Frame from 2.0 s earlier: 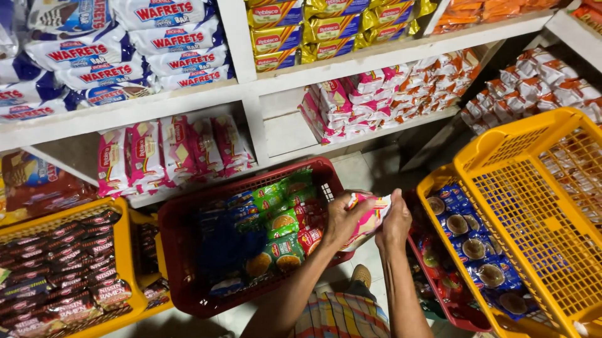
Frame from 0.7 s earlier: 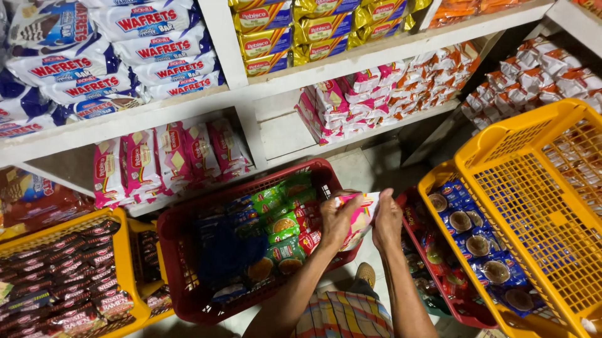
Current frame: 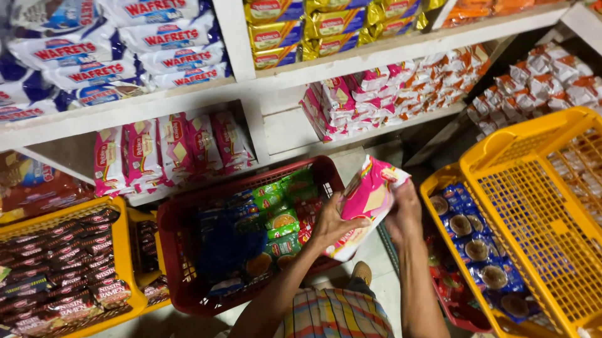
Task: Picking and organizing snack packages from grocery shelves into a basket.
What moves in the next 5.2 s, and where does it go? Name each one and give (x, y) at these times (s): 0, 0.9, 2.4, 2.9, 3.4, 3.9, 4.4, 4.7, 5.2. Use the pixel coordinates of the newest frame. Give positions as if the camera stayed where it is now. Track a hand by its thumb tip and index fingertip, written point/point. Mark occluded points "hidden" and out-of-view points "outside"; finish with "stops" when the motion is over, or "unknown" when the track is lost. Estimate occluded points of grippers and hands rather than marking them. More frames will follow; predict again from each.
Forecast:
pink and white Rebisco strawberry cracker pack: (367, 207) (358, 196) (343, 219) (342, 226) (345, 224) (346, 223) (342, 224) (353, 222) (350, 222)
left hand: (373, 224)/(357, 197) (356, 215)/(326, 182) (343, 235)/(343, 206) (348, 238)/(347, 212) (341, 215)/(346, 211) (346, 200)/(344, 200) (342, 202)/(340, 202) (346, 203)/(347, 196) (349, 187)/(350, 193)
right hand: (406, 178)/(395, 173) (382, 204)/(361, 209) (361, 215)/(359, 211) (354, 216)/(352, 215) (358, 213)/(357, 213) (363, 201)/(363, 197) (362, 194)/(359, 191) (374, 186)/(369, 191) (364, 190)/(362, 194)

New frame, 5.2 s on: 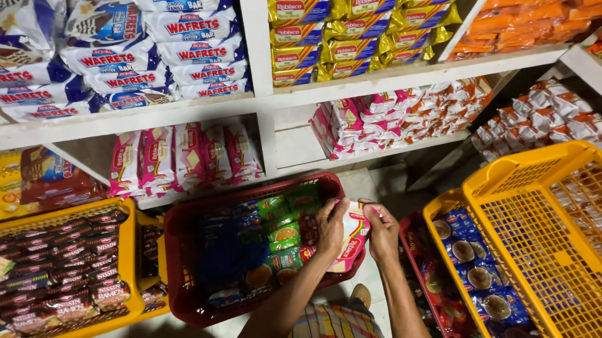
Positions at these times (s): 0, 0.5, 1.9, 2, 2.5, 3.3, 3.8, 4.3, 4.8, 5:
pink and white Rebisco strawberry cracker pack: (351, 235) (355, 239) (353, 242) (352, 239) (352, 239) (348, 242) (345, 245) (358, 243) (346, 205) (350, 212)
left hand: (352, 200)/(353, 207) (356, 209)/(359, 213) (344, 217)/(353, 215) (343, 214)/(352, 213) (357, 216)/(357, 211) (358, 218)/(352, 218) (347, 212)/(342, 215) (362, 225)/(358, 226) (309, 197)/(308, 202) (301, 200)/(304, 205)
right hand: (367, 205)/(364, 209) (384, 203)/(368, 210) (379, 208)/(367, 210) (377, 209)/(365, 211) (359, 217)/(363, 218) (371, 208)/(363, 215) (377, 212)/(359, 209) (385, 208)/(372, 218) (392, 221)/(394, 227) (395, 216)/(408, 221)

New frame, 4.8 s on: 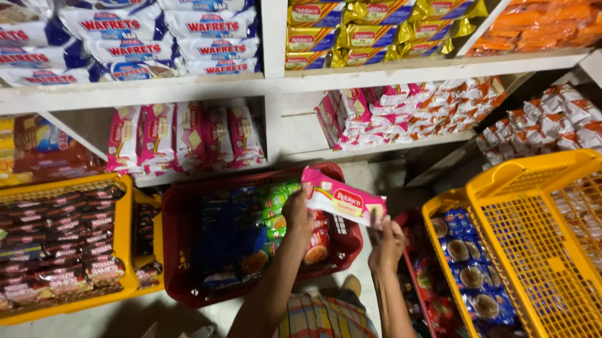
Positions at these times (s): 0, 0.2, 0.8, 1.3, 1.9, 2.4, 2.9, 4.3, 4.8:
pink and white Rebisco strawberry cracker pack: (344, 198) (346, 206) (339, 196) (303, 196) (254, 189) (208, 151) (214, 139) (218, 125) (218, 125)
left hand: (307, 187)/(306, 192) (299, 190)/(301, 195) (308, 195)/(305, 203) (292, 198)/(289, 207) (252, 216)/(253, 208) (226, 180)/(217, 171) (223, 169)/(220, 167) unknown
right hand: (389, 218)/(390, 224) (393, 213)/(405, 219) (375, 160)/(372, 165) (314, 180)/(319, 182) (277, 178)/(273, 179) (231, 145)/(230, 138) (232, 131)/(236, 125) (388, 104)/(423, 107) (379, 79)/(405, 76)

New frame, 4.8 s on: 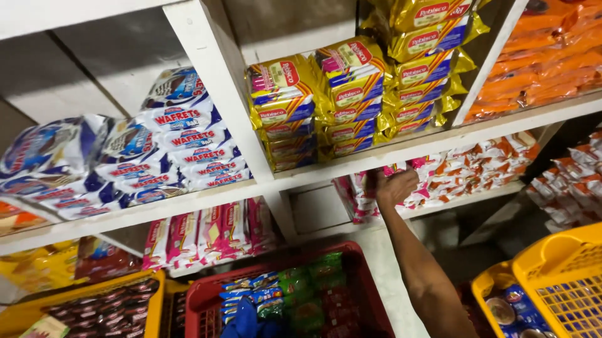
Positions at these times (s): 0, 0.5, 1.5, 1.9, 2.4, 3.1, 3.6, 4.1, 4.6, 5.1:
pink and white Rebisco strawberry cracker pack: (390, 176) (396, 203) outside (433, 334) outside outside (442, 332) outside outside outside
right hand: (383, 171)/(409, 166) (393, 221)/(415, 211) outside/(486, 323) outside/(451, 328) (465, 332)/(464, 327) (471, 308)/(465, 296) (466, 301)/(464, 298) (456, 308)/(456, 310) (458, 314)/(452, 318) (477, 324)/(474, 311)

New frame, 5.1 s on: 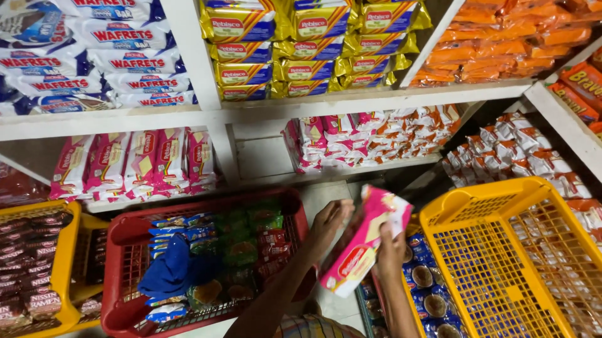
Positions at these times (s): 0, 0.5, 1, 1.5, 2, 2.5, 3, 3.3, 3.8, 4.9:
pink and white Rebisco strawberry cracker pack: (366, 240) (367, 224) (357, 220) (350, 227) (350, 232) (351, 246) (345, 243) (354, 240) (338, 241) (345, 241)
left hand: (344, 210)/(352, 204) (358, 240)/(328, 210) (360, 234)/(351, 201) (353, 241)/(348, 208) (354, 250)/(350, 215) (349, 233)/(348, 219) (335, 211)/(342, 215) (342, 209)/(349, 209) (339, 211)/(339, 213) (341, 215)/(348, 220)
right hand: (384, 227)/(383, 220) (415, 230)/(393, 214) (380, 228)/(380, 215) (361, 233)/(362, 219) (363, 221)/(362, 221) (380, 216)/(376, 220) (367, 222)/(365, 224) (360, 221)/(360, 221) (366, 224)/(366, 216) (374, 214)/(361, 217)

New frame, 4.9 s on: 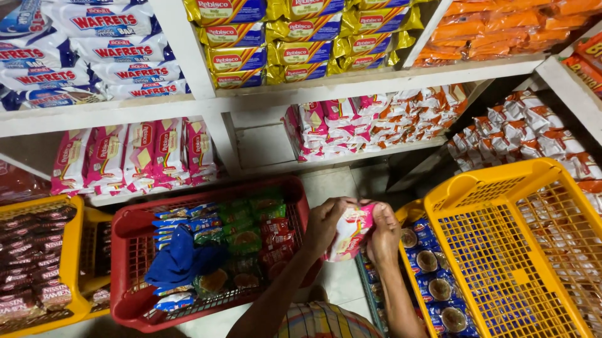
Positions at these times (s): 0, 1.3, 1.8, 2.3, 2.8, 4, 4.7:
left hand: (346, 205)/(354, 209) (334, 195)/(346, 200) (338, 203)/(339, 203) (334, 202)/(335, 201) (346, 203)/(341, 207) (310, 198)/(309, 201) (294, 189)/(307, 206)
right hand: (379, 202)/(367, 205) (372, 202)/(359, 205) (378, 202)/(366, 202) (375, 205)/(370, 211) (354, 208)/(355, 210) (415, 214)/(410, 211) (417, 206)/(397, 218)

